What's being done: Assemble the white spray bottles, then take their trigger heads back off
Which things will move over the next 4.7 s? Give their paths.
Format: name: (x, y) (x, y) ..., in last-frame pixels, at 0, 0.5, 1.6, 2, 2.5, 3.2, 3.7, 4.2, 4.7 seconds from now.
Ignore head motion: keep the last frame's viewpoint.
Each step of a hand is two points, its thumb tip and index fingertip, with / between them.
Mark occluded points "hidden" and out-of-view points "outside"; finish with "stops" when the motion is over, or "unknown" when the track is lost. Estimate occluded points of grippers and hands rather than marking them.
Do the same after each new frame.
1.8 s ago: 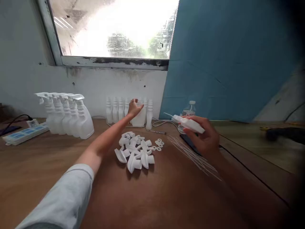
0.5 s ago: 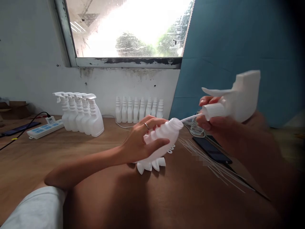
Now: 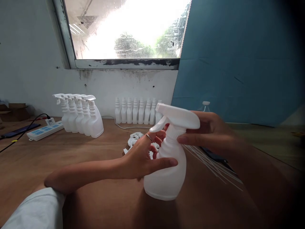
white plastic bottle: (166, 169) (165, 170) (166, 170) (169, 171) (168, 171) (164, 173) (164, 174) (164, 176) (169, 183)
white trigger head with tube: (177, 120) (173, 124) (171, 124) (171, 125) (171, 125) (171, 126) (170, 126) (170, 125) (175, 126)
left hand: (179, 164)/(170, 140) (175, 162)/(169, 137) (167, 122)/(171, 117) (165, 125)/(170, 117) (166, 124)/(170, 117) (167, 124)/(171, 119) (167, 125)/(170, 119) (166, 124)/(168, 118) (165, 133)/(172, 108)
right hand: (179, 141)/(169, 125) (175, 143)/(166, 129) (167, 140)/(160, 143) (168, 142)/(159, 145) (166, 138)/(158, 148) (168, 140)/(161, 149) (175, 137)/(160, 146) (170, 136)/(155, 142) (167, 139)/(155, 147)

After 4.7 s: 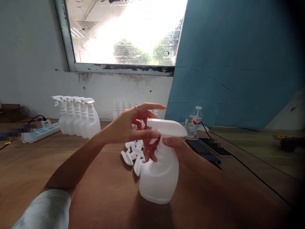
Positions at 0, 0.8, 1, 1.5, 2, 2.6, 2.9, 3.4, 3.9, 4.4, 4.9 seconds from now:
white plastic bottle: (160, 175) (110, 126) (104, 128) (100, 126) stops
white trigger head with tube: (166, 129) (103, 97) (100, 103) (97, 102) stops
white trigger head: (127, 158) (127, 158) (127, 158) (127, 158) (127, 158) (127, 158) (127, 158) (128, 157) (128, 158) (127, 160) (134, 174)
left hand: (159, 136)/(165, 113) (112, 131)/(104, 125) (107, 131)/(99, 127) (103, 130)/(95, 125) (101, 129)/(93, 123) (102, 129)/(93, 125) (108, 136)/(104, 134) (130, 158)/(134, 152) (130, 159)/(133, 153) (131, 162)/(126, 158) (137, 185)/(132, 175)
right hand: (161, 141)/(150, 148) (185, 128)/(178, 116) (184, 133)/(182, 126) (180, 138)/(179, 133) (179, 138)/(179, 134) (177, 142)/(176, 136) (173, 146)/(171, 143) (168, 155)/(162, 152) (167, 156)/(166, 156) (166, 156)/(165, 156) (165, 151)/(164, 153)

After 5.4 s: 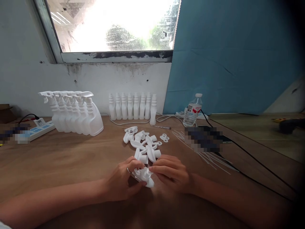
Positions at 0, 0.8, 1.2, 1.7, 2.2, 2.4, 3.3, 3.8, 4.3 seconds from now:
left hand: (143, 184)/(144, 168) (146, 186)/(147, 176) (146, 187)/(148, 178) (146, 186)/(148, 180) (147, 185)/(147, 181) (146, 186)/(147, 181) (145, 185)/(146, 175) (146, 187)/(147, 179) (142, 183)/(148, 175)
right hand: (157, 172)/(149, 172) (154, 179)/(148, 178) (153, 180)/(146, 178) (153, 180)/(147, 180) (153, 180)/(146, 178) (154, 178)/(146, 179) (167, 147)/(161, 147) (191, 151)/(190, 150) (193, 154)/(199, 154)

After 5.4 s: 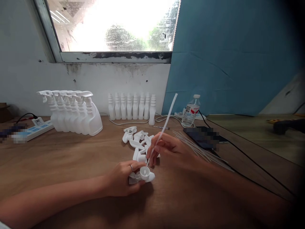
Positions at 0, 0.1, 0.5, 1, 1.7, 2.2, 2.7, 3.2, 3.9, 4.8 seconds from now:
white plastic bottle: (152, 110) (152, 110) (152, 110) (152, 110) (152, 110) (153, 110) (144, 106) (137, 110) (162, 137) (160, 156)
white trigger head: (144, 175) (144, 175) (144, 175) (144, 175) (164, 137) (203, 111) (229, 106) (216, 111) (206, 100) (162, 113)
thin white dip tube: (163, 129) (161, 132) (160, 131) (164, 140) (163, 108) (179, 106) (181, 99) (172, 107) hidden hidden
left hand: (142, 182)/(147, 168) (141, 182)/(147, 169) (141, 182)/(147, 170) (141, 182)/(148, 172) (162, 126)/(167, 127) (160, 111)/(147, 104) (144, 113)/(143, 104) (132, 115)/(136, 106) (149, 150)/(157, 132) (152, 166)/(156, 152)
right hand: (155, 147)/(155, 148) (154, 148)/(154, 150) (147, 163)/(149, 164) (145, 167)/(148, 174) (172, 136)/(162, 130) (196, 115)/(204, 107) (219, 110)/(230, 104) (207, 118)/(215, 109) (197, 116)/(193, 100) (167, 117)/(153, 127)

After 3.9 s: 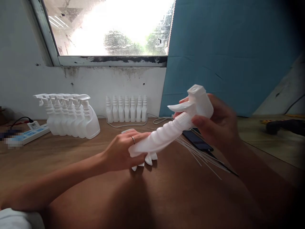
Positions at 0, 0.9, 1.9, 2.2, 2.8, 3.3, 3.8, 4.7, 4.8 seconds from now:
white plastic bottle: (157, 140) (155, 159) (154, 158) (154, 158) (154, 158) (153, 158) (153, 159) (154, 162) (156, 163)
white trigger head: (196, 104) (157, 116) (156, 115) (156, 115) (156, 116) (156, 115) (157, 116) (165, 115) (167, 114)
left hand: (145, 152)/(153, 135) (149, 169)/(153, 155) (153, 114)/(154, 106) (152, 114)/(153, 108) stops
right hand: (189, 119)/(185, 103) (160, 120)/(148, 129) (157, 126)/(149, 130) (156, 127)/(149, 129) (154, 128)/(148, 131) (155, 126)/(148, 131) (156, 128)/(148, 132) (158, 136)/(150, 131) (161, 135)/(148, 126)

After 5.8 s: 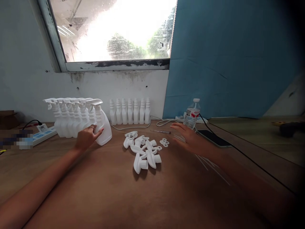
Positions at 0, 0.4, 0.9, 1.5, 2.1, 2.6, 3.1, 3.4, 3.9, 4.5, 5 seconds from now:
white trigger head: (140, 164) (140, 164) (140, 164) (141, 165) (141, 166) (140, 167) (144, 169) (152, 173) (151, 177) stops
small white gasket ring: (166, 145) (166, 145) (166, 145) (166, 146) (168, 151) (168, 151) (167, 146) (154, 156) (150, 172) (149, 172) hidden
left hand: (102, 130)/(95, 128) (101, 129)/(91, 126) (115, 138)/(108, 140) (144, 175)/(146, 162) (141, 172)/(147, 162) (141, 173)/(148, 163) (144, 177)/(147, 166) (149, 180)/(152, 170) (148, 184)/(152, 172) (147, 185)/(148, 170) (147, 183)/(149, 177)
right hand: (174, 139)/(169, 128) (174, 142)/(169, 134) (171, 148)/(166, 142) (169, 152)/(163, 147) (169, 151)/(169, 154) (169, 151)/(168, 153) (168, 147)/(168, 150) (159, 159)/(158, 161) (157, 175)/(154, 179) (155, 182)/(152, 179) (155, 180)/(153, 178)

